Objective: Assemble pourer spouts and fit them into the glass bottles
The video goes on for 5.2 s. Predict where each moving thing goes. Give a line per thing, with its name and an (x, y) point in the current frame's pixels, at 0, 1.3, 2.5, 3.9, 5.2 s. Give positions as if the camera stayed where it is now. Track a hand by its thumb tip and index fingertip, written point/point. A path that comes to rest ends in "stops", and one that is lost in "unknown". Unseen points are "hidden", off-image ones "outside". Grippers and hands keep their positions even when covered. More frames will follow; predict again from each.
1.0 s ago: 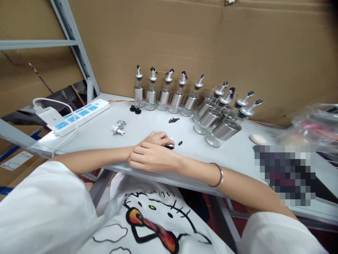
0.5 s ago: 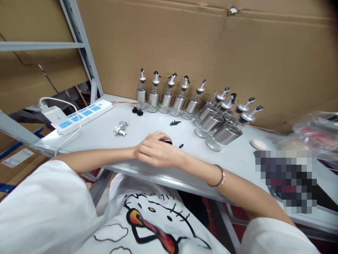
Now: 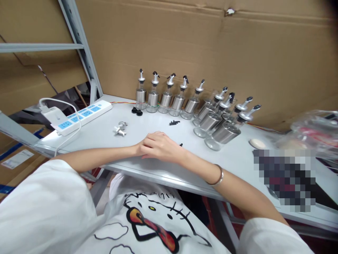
left hand: (148, 142)/(153, 141) (163, 143)/(171, 140) (167, 149)/(174, 145) (167, 147)/(174, 143) (168, 147)/(174, 141)
right hand: (138, 156)/(143, 152) (176, 124)/(172, 125) (174, 135)/(175, 130) (174, 134)/(175, 131) (177, 133)/(175, 128)

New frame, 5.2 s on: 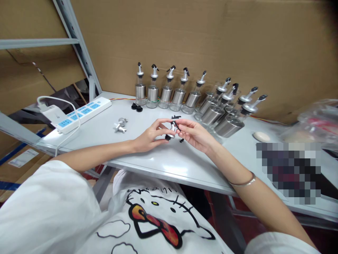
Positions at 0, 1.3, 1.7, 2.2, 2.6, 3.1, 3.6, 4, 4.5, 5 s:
silver pourer spout: (171, 133) (172, 141) (171, 141) (171, 143) (169, 142) (167, 137) stops
black spout lever cap: (175, 125) (178, 136) (176, 135) (177, 137) (175, 136) (174, 133) stops
left hand: (169, 142)/(175, 136) (168, 149)/(177, 148) (168, 151)/(175, 147) (166, 151)/(176, 152) (166, 149)/(173, 147) (166, 142)/(169, 142) (165, 141)/(174, 132) (167, 144)/(173, 126) (166, 143)/(173, 125) (166, 143)/(175, 124)
right hand: (178, 127)/(176, 122) (181, 138)/(172, 132) (181, 139)/(171, 136) (180, 147)/(172, 144) (177, 143)/(169, 137) (175, 138)/(176, 130) (173, 129)/(175, 129) (173, 130)/(174, 130) stops

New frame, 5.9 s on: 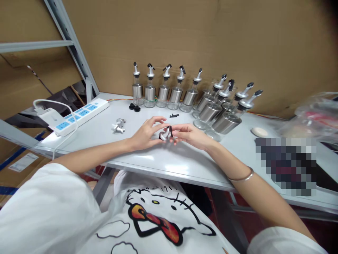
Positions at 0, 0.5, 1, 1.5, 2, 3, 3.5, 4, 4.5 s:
silver pourer spout: (164, 135) (164, 138) (164, 138) (162, 136) (177, 122) (272, 71) (242, 78) (237, 82) (246, 84)
black spout lever cap: (170, 131) (171, 135) (169, 134) (168, 132) (181, 115) (278, 65) (248, 75) (240, 79) (248, 81)
left hand: (165, 142)/(170, 126) (164, 144)/(171, 130) (162, 142)/(171, 130) (163, 143)/(170, 128) (163, 137)/(168, 120) (181, 103)/(188, 97) (211, 77)/(219, 74) unknown
right hand: (171, 134)/(166, 133) (171, 140)/(164, 138) (169, 139)/(163, 138) (167, 137)/(161, 135) (182, 117)/(177, 122) (262, 65)/(254, 74) (239, 79)/(233, 81) (231, 86)/(229, 88) (243, 89)/(244, 92)

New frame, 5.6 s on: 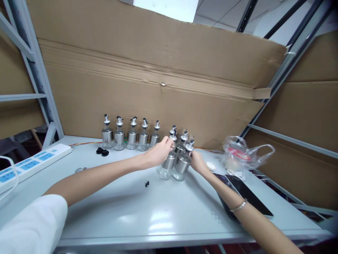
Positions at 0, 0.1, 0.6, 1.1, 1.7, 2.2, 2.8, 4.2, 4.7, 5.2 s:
silver pourer spout: hidden hidden hidden (196, 144) (198, 140) (200, 136) (195, 139) hidden (202, 148) (209, 154)
black spout lever cap: hidden hidden hidden hidden hidden (202, 134) (198, 138) hidden (206, 146) (215, 155)
steel-sleeved glass bottle with spout: (168, 163) (167, 162) (166, 154) (166, 154) (166, 153) (167, 152) (169, 157) (171, 159) (170, 159) (168, 154)
steel-sleeved glass bottle with spout: (180, 150) (178, 149) (176, 145) (176, 145) (177, 146) (172, 146) stops
left hand: (170, 149)/(173, 149) (170, 150)/(174, 151) (171, 149)/(174, 142) (175, 152)/(163, 137) (173, 153)/(170, 141) (172, 152)/(170, 140) (174, 157)/(170, 143) (173, 154)/(164, 142) (169, 146)/(166, 139) (170, 143)/(170, 140)
right hand: (187, 157)/(184, 156) (185, 156)/(182, 155) (180, 152)/(181, 153) (191, 136)/(190, 138) (186, 133)/(184, 131) (194, 136)/(198, 136) (189, 138)/(191, 139) (189, 140)/(186, 142) (197, 138)/(193, 142) (210, 147)/(206, 147)

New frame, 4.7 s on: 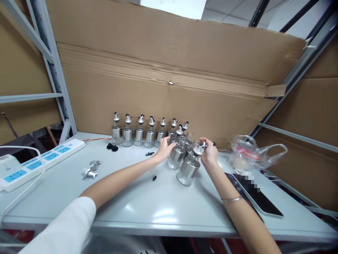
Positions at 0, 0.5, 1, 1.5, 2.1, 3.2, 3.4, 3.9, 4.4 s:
silver pourer spout: (209, 146) (216, 150) (185, 171) (153, 168) (150, 163) (149, 167) (151, 170) (156, 168) (157, 166)
black spout lever cap: (213, 144) (222, 152) (188, 174) (160, 153) hidden (151, 155) (154, 158) (160, 158) (161, 156)
glass bottle with steel sleeve: hidden (174, 151) (141, 181) (138, 191) (140, 191) (143, 189) (145, 192) (148, 191) (149, 189)
steel-sleeved glass bottle with spout: (176, 155) (175, 151) (173, 146) stops
left hand: (176, 143)/(173, 136) (177, 139)/(177, 137) (143, 169)/(148, 163) (138, 181)/(146, 174) (139, 207)/(148, 176) (145, 203)/(147, 186) (145, 207)/(149, 187) (146, 206)/(149, 187) (147, 204)/(149, 186)
right hand: (204, 136)/(200, 139) (217, 144)/(213, 145) (182, 173)/(176, 166) (153, 159)/(144, 168) (143, 146)/(142, 162) (136, 161)/(141, 171) (136, 164)/(142, 174) (162, 179)/(154, 157) (160, 182)/(147, 156)

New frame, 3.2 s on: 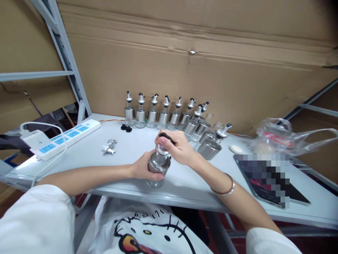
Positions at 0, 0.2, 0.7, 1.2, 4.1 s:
silver pourer spout: (163, 148) (165, 151) (170, 150) (171, 148) (209, 118)
black spout lever cap: (166, 137) (168, 140) (174, 140) (175, 138) (212, 113)
glass bottle with steel sleeve: (157, 168) (159, 170) (162, 170) (162, 168) (199, 136)
left hand: (165, 180)/(164, 165) (165, 183)/(166, 166) (166, 182)/(166, 166) (166, 181)/(166, 165) (164, 156)/(165, 151)
right hand: (158, 138)/(161, 150) (158, 141)/(162, 153) (189, 157)/(177, 135) (188, 160)/(172, 132) (218, 121)/(220, 122)

